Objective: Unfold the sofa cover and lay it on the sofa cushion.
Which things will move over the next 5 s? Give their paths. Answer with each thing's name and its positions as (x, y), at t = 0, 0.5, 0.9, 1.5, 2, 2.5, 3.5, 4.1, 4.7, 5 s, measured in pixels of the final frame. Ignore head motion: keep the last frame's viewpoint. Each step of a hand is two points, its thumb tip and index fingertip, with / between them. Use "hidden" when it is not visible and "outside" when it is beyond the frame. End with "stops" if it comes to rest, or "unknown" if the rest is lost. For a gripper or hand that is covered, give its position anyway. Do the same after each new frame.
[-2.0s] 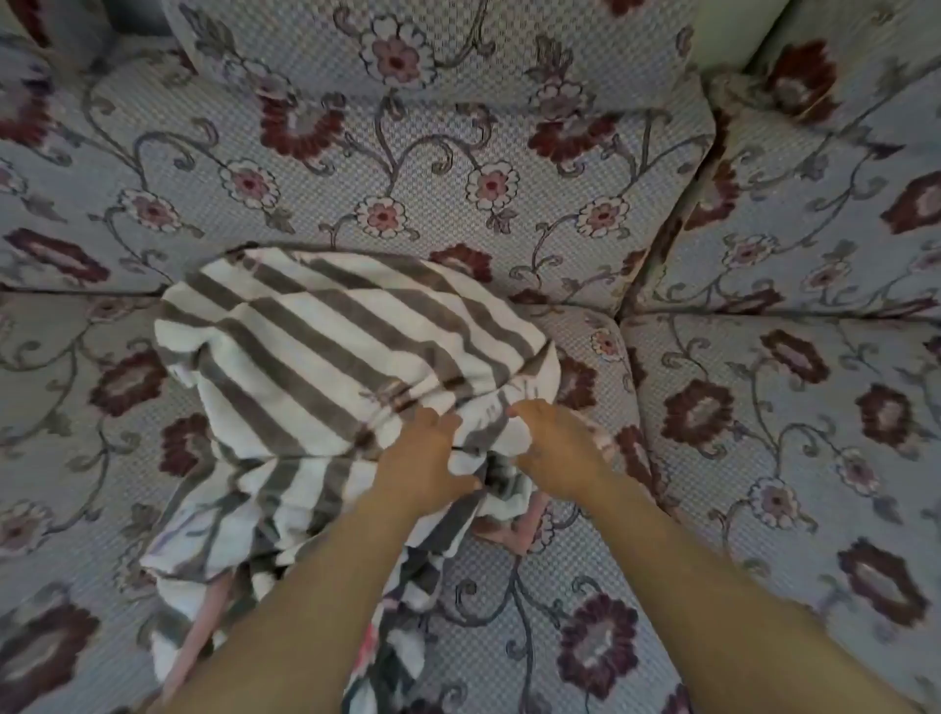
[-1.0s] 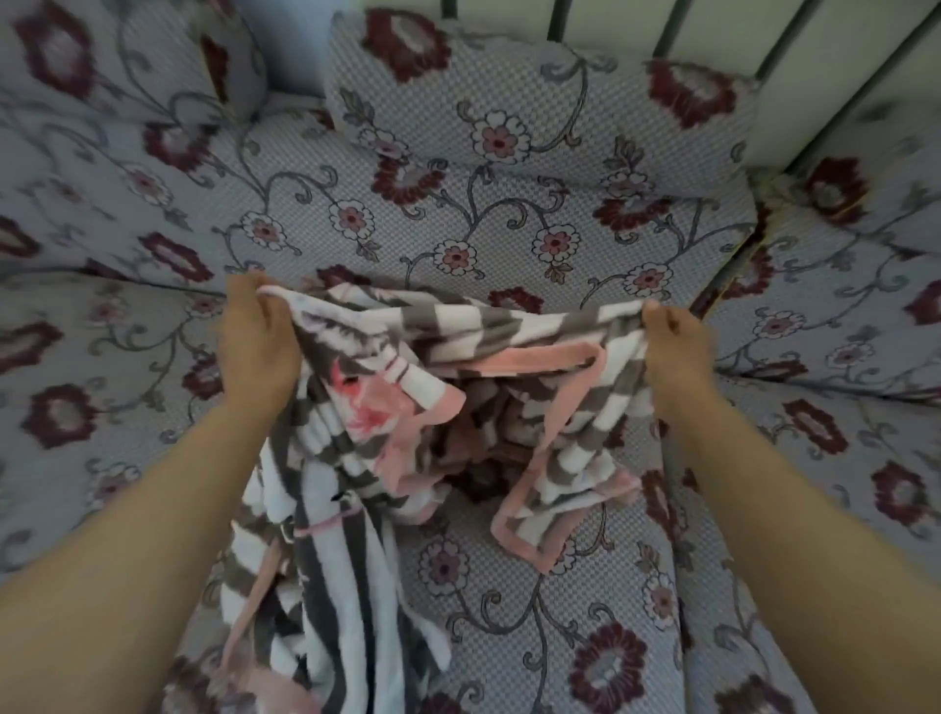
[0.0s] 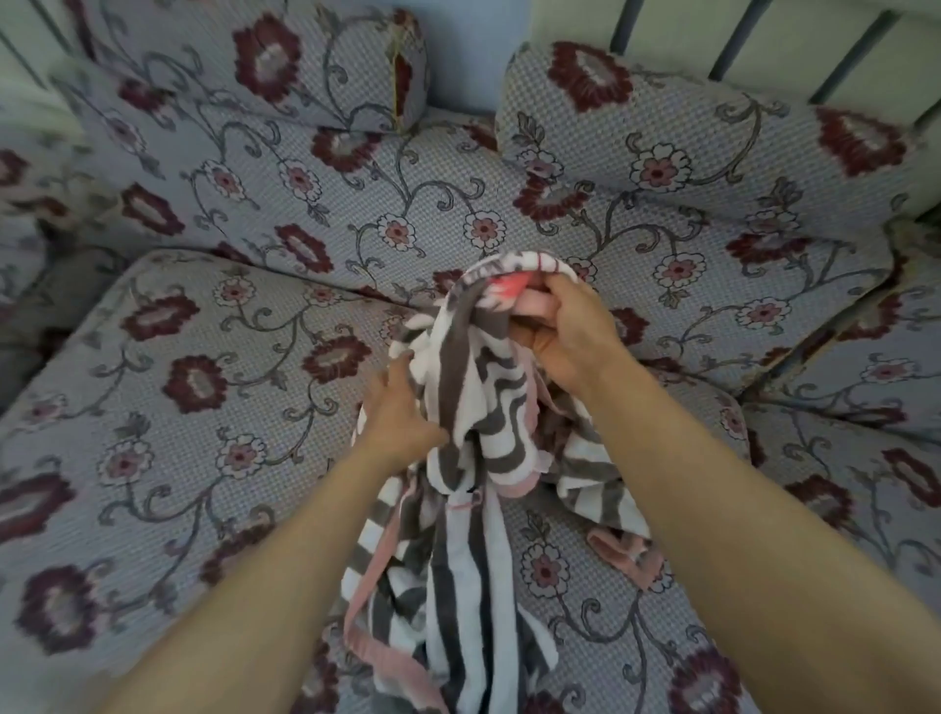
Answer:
grey and white striped flamingo sofa cover: (468, 442) (332, 372) (315, 426) (279, 381) (170, 348) (273, 421) (261, 422) (213, 285) (236, 329) (296, 374)
left hand: (449, 435)/(412, 360) (204, 208)/(241, 182) (192, 249)/(216, 236) (114, 282)/(115, 283) outside (228, 376)/(252, 350) (218, 362)/(199, 309) (57, 140)/(87, 127) (61, 288)/(104, 293) (104, 430)/(144, 426)
right hand: (535, 277)/(509, 271) (446, 164)/(430, 183) (318, 404)/(365, 365) (373, 187)/(353, 180) (186, 170)/(168, 163) (298, 371)/(302, 357) (280, 401)/(302, 356) (326, 198)/(322, 184) (268, 323)/(263, 288) (279, 438)/(265, 420)

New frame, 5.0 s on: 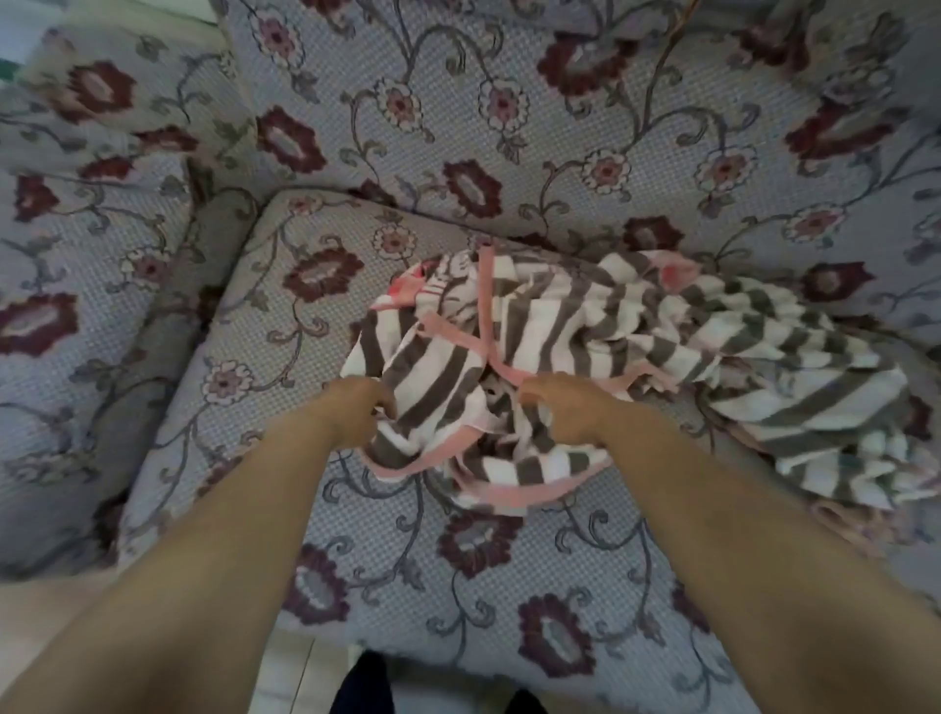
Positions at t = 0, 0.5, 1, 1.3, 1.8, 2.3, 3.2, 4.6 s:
grey and white striped flamingo sofa cover: (566, 353) (572, 358) (518, 398) (503, 422) (464, 435) (375, 377) (382, 355) (520, 384)
left hand: (365, 419)/(394, 411) (431, 326)/(418, 286) (330, 341)/(334, 322) (352, 459)/(305, 464) (392, 421)/(368, 378) (208, 200)/(191, 203) (292, 355)/(289, 305) (615, 436)/(604, 425)
right hand: (554, 425)/(521, 402) (487, 361)/(505, 289) (531, 347)/(503, 320) (509, 398)/(491, 370) (451, 377)/(429, 337) (393, 301)/(396, 285) (408, 381)/(392, 338) (684, 347)/(677, 339)

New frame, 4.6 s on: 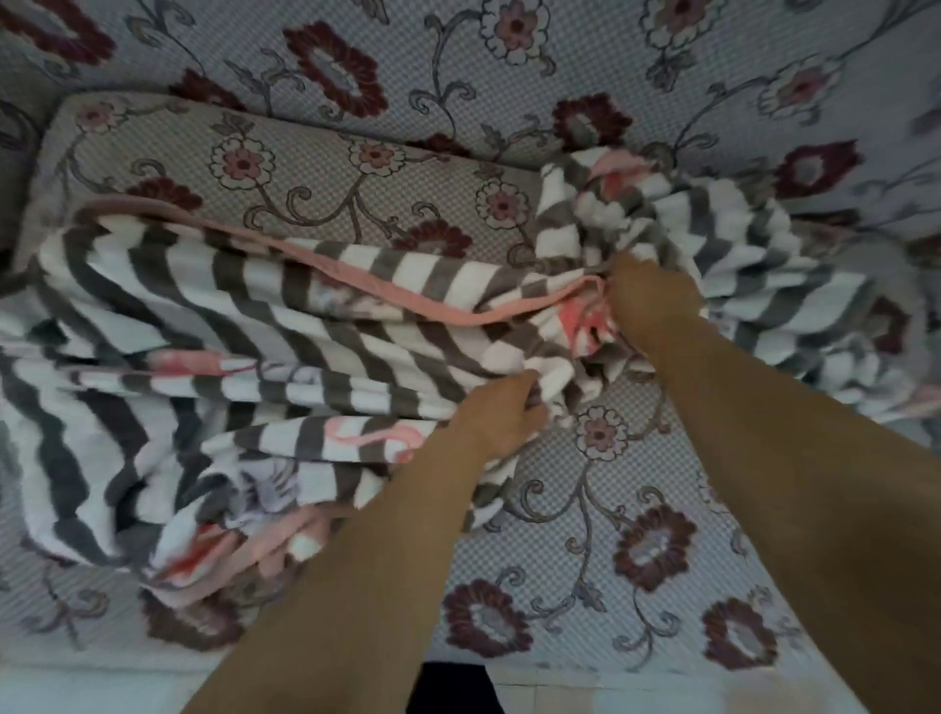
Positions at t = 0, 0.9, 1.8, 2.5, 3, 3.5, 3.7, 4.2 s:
grey and white striped flamingo sofa cover: (426, 346) (330, 359) (227, 336) (289, 351) (260, 361) (268, 358) (265, 349) (221, 304)
left hand: (543, 405)/(533, 388) (103, 233)/(88, 218) outside (42, 317)/(56, 332) (25, 277)/(22, 273) outside outside outside
right hand: (631, 278)/(624, 267) (314, 260)/(325, 199) (224, 98)/(251, 125) (349, 329)/(349, 278) (309, 314)/(273, 267) (278, 228)/(283, 227) (331, 133)/(340, 123) (382, 16)/(377, 15)

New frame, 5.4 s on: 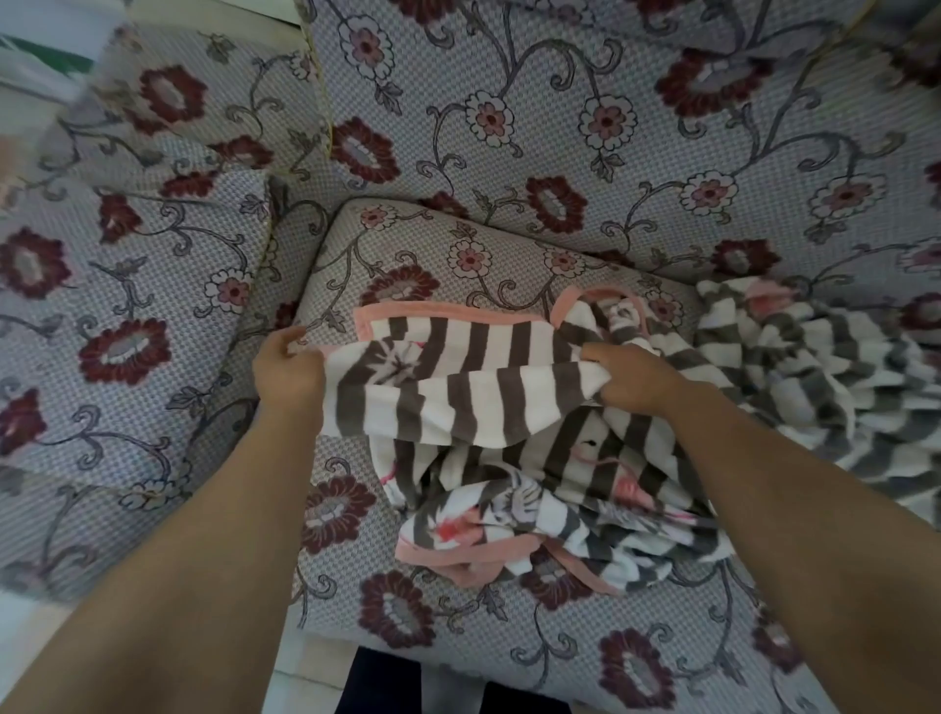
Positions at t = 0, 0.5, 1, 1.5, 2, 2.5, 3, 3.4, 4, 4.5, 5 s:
grey and white striped flamingo sofa cover: (573, 434) (567, 424) (532, 424) (478, 375) (488, 345) (484, 356) (513, 355) (501, 370) (514, 401) (475, 412) (457, 430)
left hand: (307, 350)/(307, 330) (232, 279)/(251, 267) (179, 235)/(178, 241) (309, 209)/(298, 192) (372, 220)/(358, 186) (361, 264)/(345, 242) (321, 332)/(315, 328) (341, 422)/(344, 418) (325, 477)/(315, 473) (246, 442)/(227, 447) (250, 569)/(245, 548)
right hand: (593, 393)/(580, 368) (633, 325)/(624, 315) (563, 349)/(570, 333) (549, 247)/(558, 262) (514, 256)/(532, 234) (469, 279)/(471, 252) (423, 374)/(416, 362) (407, 407)/(406, 394) (453, 513)/(432, 461) (409, 487)/(397, 472) (393, 576)/(373, 568)

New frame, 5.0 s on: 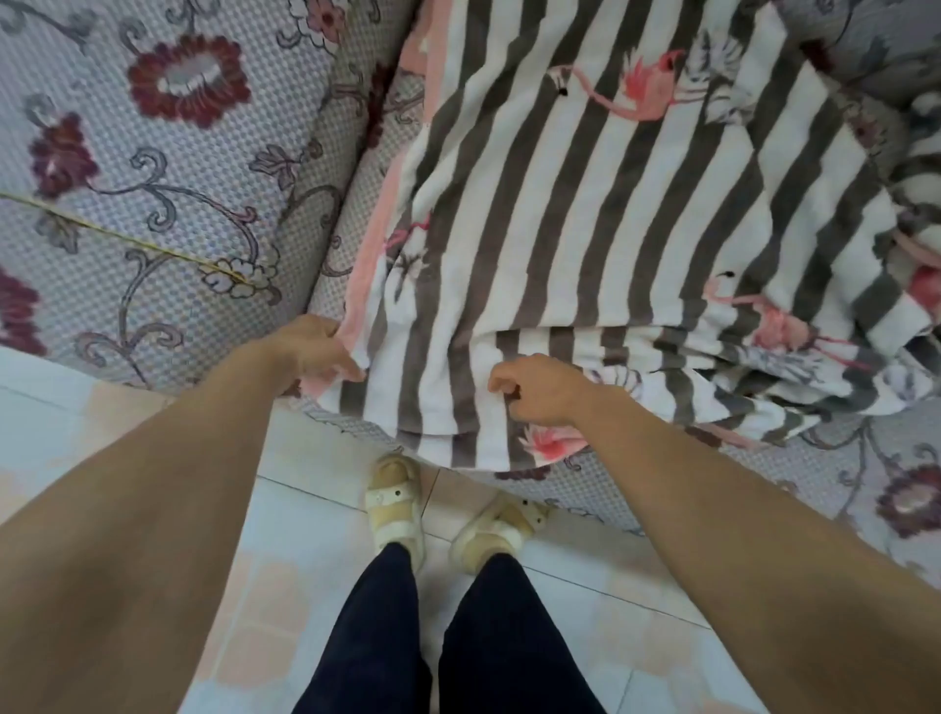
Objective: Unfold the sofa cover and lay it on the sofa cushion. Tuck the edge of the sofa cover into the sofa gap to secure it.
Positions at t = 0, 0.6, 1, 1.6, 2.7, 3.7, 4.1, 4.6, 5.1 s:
grey and white striped flamingo sofa cover: (625, 236) (614, 227) (602, 256) (623, 225) (482, 206) (534, 166) (541, 150) (566, 167) (569, 170)
left hand: (361, 378)/(346, 359) (328, 375)/(333, 378) (290, 448)/(261, 402) (341, 320)/(334, 300) (331, 156)/(338, 139) (454, 111)/(452, 20) (471, 34)/outside outside outside
right hand: (520, 402)/(494, 394) (513, 489)/(469, 418) (469, 481)/(452, 471) (485, 286)/(473, 296) (386, 11)/outside outside outside outside outside

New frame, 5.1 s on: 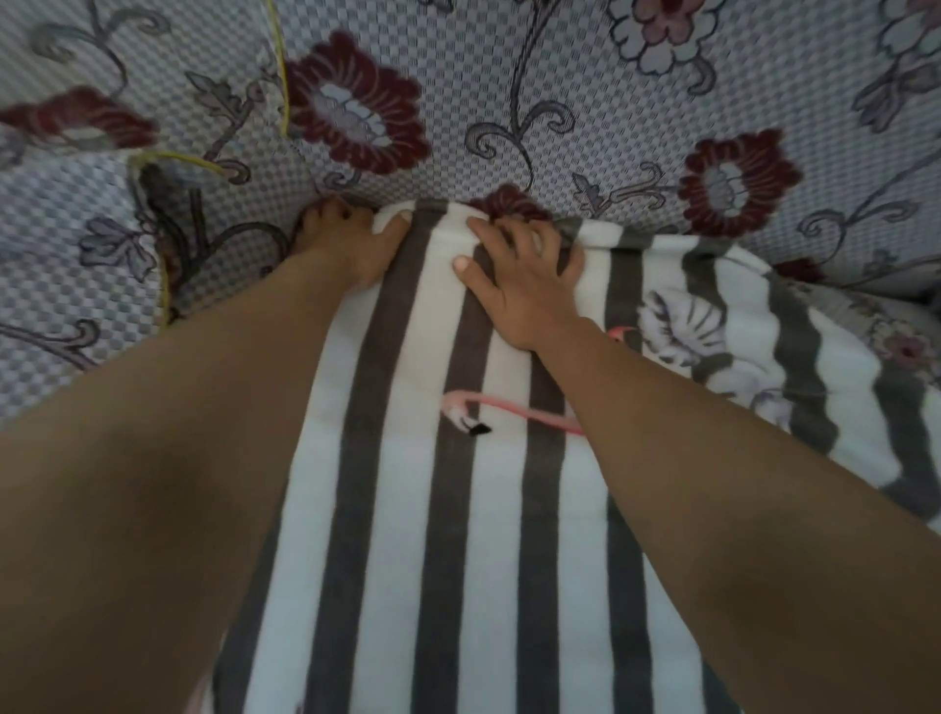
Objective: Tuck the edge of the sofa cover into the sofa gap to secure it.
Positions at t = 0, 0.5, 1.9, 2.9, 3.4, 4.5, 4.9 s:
grey and white striped flamingo sofa cover: (544, 471) (657, 568) outside outside outside outside outside
left hand: (400, 216)/(359, 206) (365, 454)/(325, 381) outside outside outside outside outside
right hand: (463, 255)/(473, 221) (484, 461)/(509, 388) outside outside outside outside outside

